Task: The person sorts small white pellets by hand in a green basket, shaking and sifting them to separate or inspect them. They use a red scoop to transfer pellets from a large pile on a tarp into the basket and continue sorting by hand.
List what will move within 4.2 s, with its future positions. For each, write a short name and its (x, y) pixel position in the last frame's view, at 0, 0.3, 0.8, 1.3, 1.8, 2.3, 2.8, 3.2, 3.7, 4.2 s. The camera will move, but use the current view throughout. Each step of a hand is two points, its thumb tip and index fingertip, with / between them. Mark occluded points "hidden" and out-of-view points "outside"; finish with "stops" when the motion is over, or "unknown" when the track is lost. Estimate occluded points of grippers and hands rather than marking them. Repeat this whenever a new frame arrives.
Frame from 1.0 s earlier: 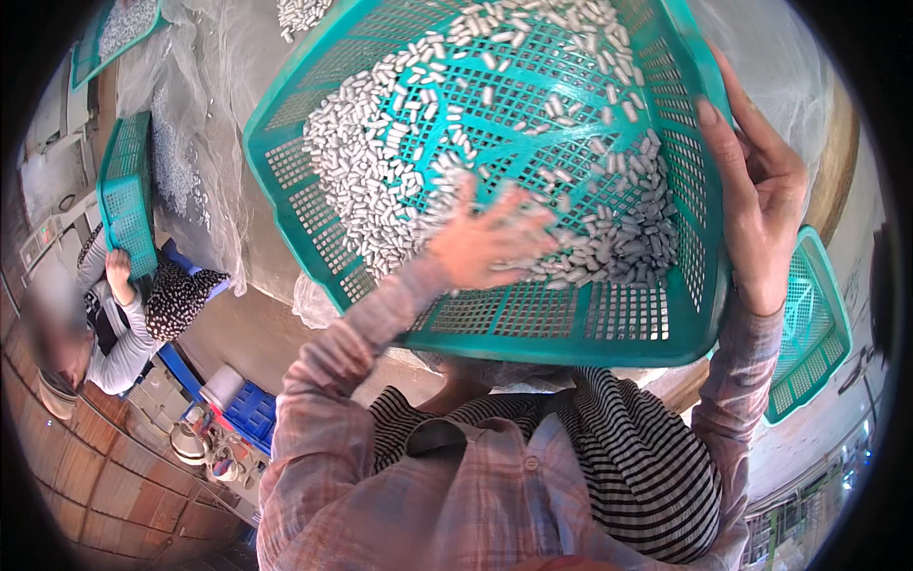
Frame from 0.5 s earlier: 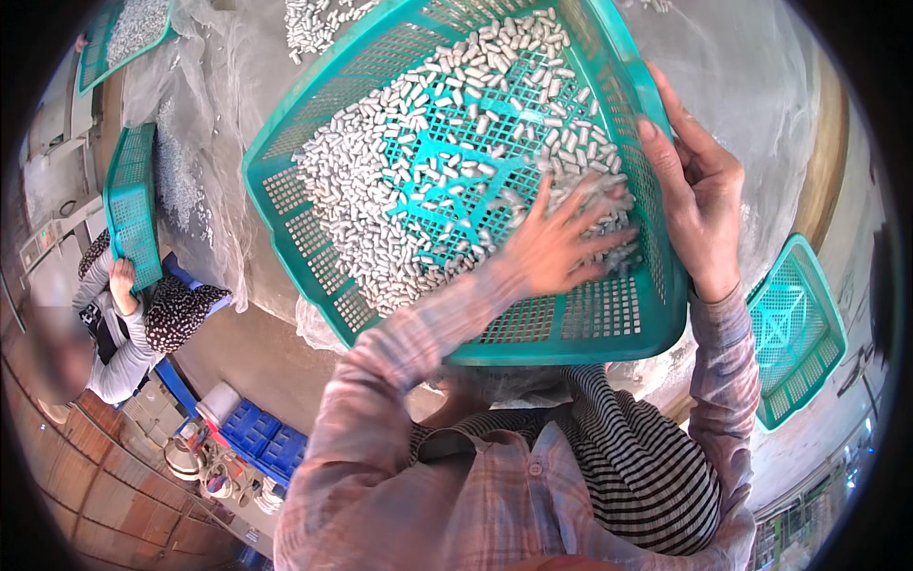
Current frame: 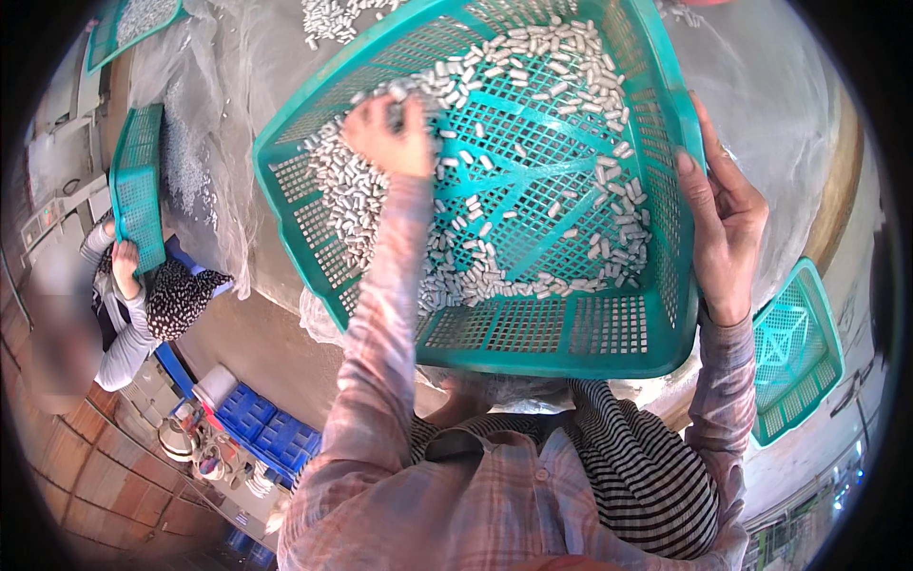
green plastic basket: (492, 188) (461, 181) (444, 206) (368, 251) (430, 188) (433, 170) (397, 217) (349, 251) (353, 256) (357, 231)
batch of small white pellets: (471, 178) (443, 179) (426, 214) (394, 247) (457, 172) (433, 199) (414, 211) (402, 219) (433, 223) (434, 199)
left hand: (435, 101)/(414, 92) (607, 238)/(619, 190) (333, 271)/(297, 234) (289, 344)/(265, 276) (285, 314)/(261, 267) (279, 289)/(274, 262) (284, 323)/(253, 268) (283, 337)/(223, 265) (291, 344)/(237, 277) (299, 329)/(246, 267)
right hand: (679, 159)/(689, 107) (668, 157)/(676, 112) (641, 159)/(648, 99) (584, 170)/(570, 107) (327, 199)/(323, 147) (433, 190)/(435, 122) (472, 303)/(433, 286) (322, 226)/(305, 181) (434, 165)/(441, 112) (498, 273)/(468, 242)

